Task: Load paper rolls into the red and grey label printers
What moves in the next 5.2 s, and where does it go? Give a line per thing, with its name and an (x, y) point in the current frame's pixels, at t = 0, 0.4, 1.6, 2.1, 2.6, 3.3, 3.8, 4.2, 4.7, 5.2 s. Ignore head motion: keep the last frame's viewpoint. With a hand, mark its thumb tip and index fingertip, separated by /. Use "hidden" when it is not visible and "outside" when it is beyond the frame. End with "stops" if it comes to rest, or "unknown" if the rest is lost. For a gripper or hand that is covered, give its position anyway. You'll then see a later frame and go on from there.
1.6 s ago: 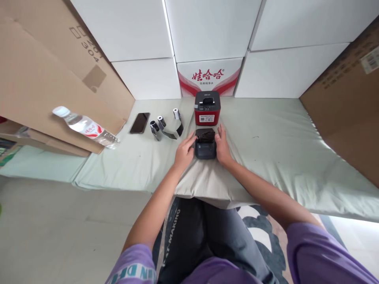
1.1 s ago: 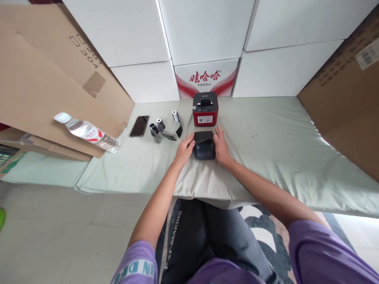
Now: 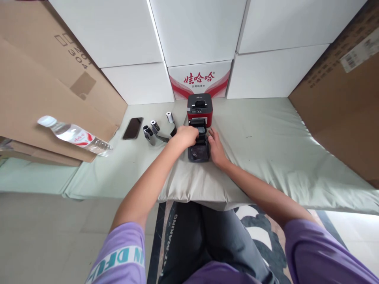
thin dark paper roll with wide core: (149, 134) (149, 134) (149, 134) (149, 134) (149, 134) (140, 121) (190, 136) (195, 135) (140, 127) (146, 133)
black paper roll with long tail: (200, 136) hidden (157, 121) (166, 125) stops

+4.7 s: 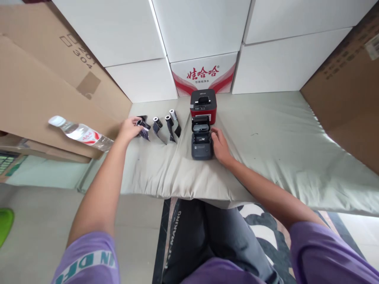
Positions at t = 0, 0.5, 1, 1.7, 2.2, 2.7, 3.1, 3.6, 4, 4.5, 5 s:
thin dark paper roll with wide core: (143, 125) (149, 131) stops
black paper roll with printed tail: (158, 125) (157, 124) (161, 110) (201, 138) (202, 138) (202, 139) hidden hidden hidden hidden hidden
left hand: (144, 128)/(142, 119) (158, 122)/(156, 116) (159, 114)/(153, 109) (198, 139)/(199, 135) (199, 135)/(203, 136) (197, 128)/(192, 117) (199, 136)/(200, 129) (201, 139)/(202, 127) (195, 135)/(198, 127) (190, 140)/(195, 134) (187, 153)/(194, 141)
right hand: (212, 130)/(209, 129) (212, 131)/(209, 129) (212, 131)/(209, 129) (214, 131)/(211, 128) (213, 130)/(210, 128) (213, 130)/(210, 128) (210, 133)/(210, 128) (205, 138)/(206, 128) (211, 136)/(210, 129) (214, 140)/(211, 131) (214, 140)/(210, 130)

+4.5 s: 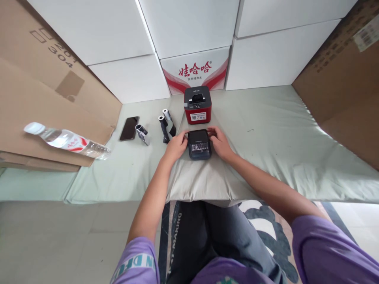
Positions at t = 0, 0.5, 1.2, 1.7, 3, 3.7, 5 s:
grey label printer: (199, 144) (199, 145) (200, 145) (200, 144) (200, 146) (200, 145) (239, 128)
left hand: (185, 140)/(191, 133) (184, 153)/(190, 141) (183, 152)/(189, 141) (184, 151)/(191, 143) (183, 149)/(190, 141) stops
right hand: (210, 138)/(207, 130) (210, 138)/(206, 129) (211, 138)/(208, 127) (211, 137)/(207, 127) (204, 139)/(201, 126) (209, 138)/(207, 128) (230, 136)/(257, 119)

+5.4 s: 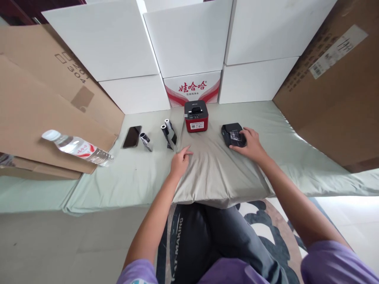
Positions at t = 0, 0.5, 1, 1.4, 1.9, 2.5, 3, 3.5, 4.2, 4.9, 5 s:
black paper roll with printed tail: hidden hidden (234, 130) (233, 130) (233, 130) (227, 117) (153, 119) (153, 127) (154, 136) stops
left hand: (186, 156)/(191, 146) (186, 155)/(191, 146) (186, 156)/(191, 147) (186, 156)/(192, 148) (186, 156)/(193, 151) (187, 156)/(193, 151) (187, 155)/(194, 152) (189, 156)/(190, 156) (188, 155)/(194, 152) (178, 153)/(183, 149) (165, 146)/(169, 142)
right hand: (230, 147)/(238, 134) (237, 147)/(239, 128) (239, 119)/(235, 112) (233, 128)/(230, 126) (232, 133)/(231, 131) (225, 119)/(225, 116) (153, 121)/(151, 118) unknown

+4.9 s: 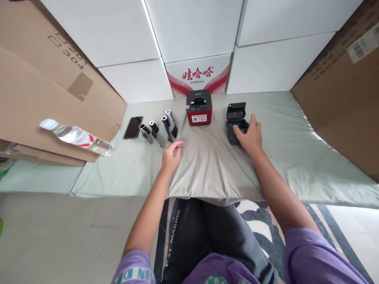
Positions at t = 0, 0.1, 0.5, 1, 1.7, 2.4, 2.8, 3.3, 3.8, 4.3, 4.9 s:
black paper roll with long tail: (166, 124) (166, 124) (166, 124) (181, 108) (237, 121) (238, 127) (238, 127) hidden hidden hidden hidden
left hand: (177, 148)/(183, 144) (164, 140)/(169, 136) (167, 123)/(166, 118) (181, 109)/(179, 108) (235, 125)/(237, 119) (232, 117)/(233, 118) (228, 114)/(233, 105) (234, 119)/(238, 116) (232, 123)/(230, 118) (233, 125)/(231, 118) (201, 115)/(205, 111)
right hand: (235, 128)/(252, 114) (242, 123)/(256, 114) (252, 120)/(259, 117) (258, 118)/(259, 117) (258, 120)/(259, 119) (258, 120)/(258, 119) (254, 122)/(256, 120) (252, 122)/(252, 120) (245, 122)/(248, 120) (243, 124)/(247, 117) (230, 142)/(249, 125)

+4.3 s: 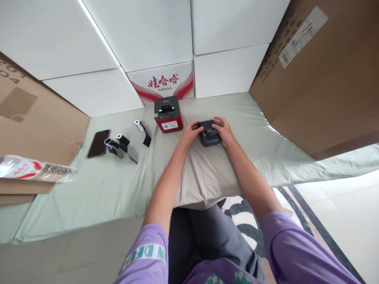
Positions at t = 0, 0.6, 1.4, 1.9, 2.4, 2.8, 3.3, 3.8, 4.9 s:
grey label printer: (209, 133) (208, 131) (194, 114) (197, 115) stops
red label printer: (168, 114) (168, 114) (169, 114) (172, 118) (175, 137) stops
white paper roll with dark tail: hidden hidden hidden hidden hidden hidden (175, 133) (175, 132) (125, 127)
left hand: (203, 127)/(201, 121) (170, 121)/(174, 116) (158, 115)/(158, 112) (160, 124)/(163, 119) (159, 143)/(163, 132) (162, 141)/(159, 126) (158, 140)/(156, 129) (171, 134)/(173, 130) (125, 127)/(121, 120)
right hand: (212, 125)/(214, 118) (203, 144)/(217, 126) (187, 121)/(194, 108) (172, 132)/(180, 115) (183, 148)/(190, 132) (188, 144)/(190, 133) (194, 140)/(193, 134) stops

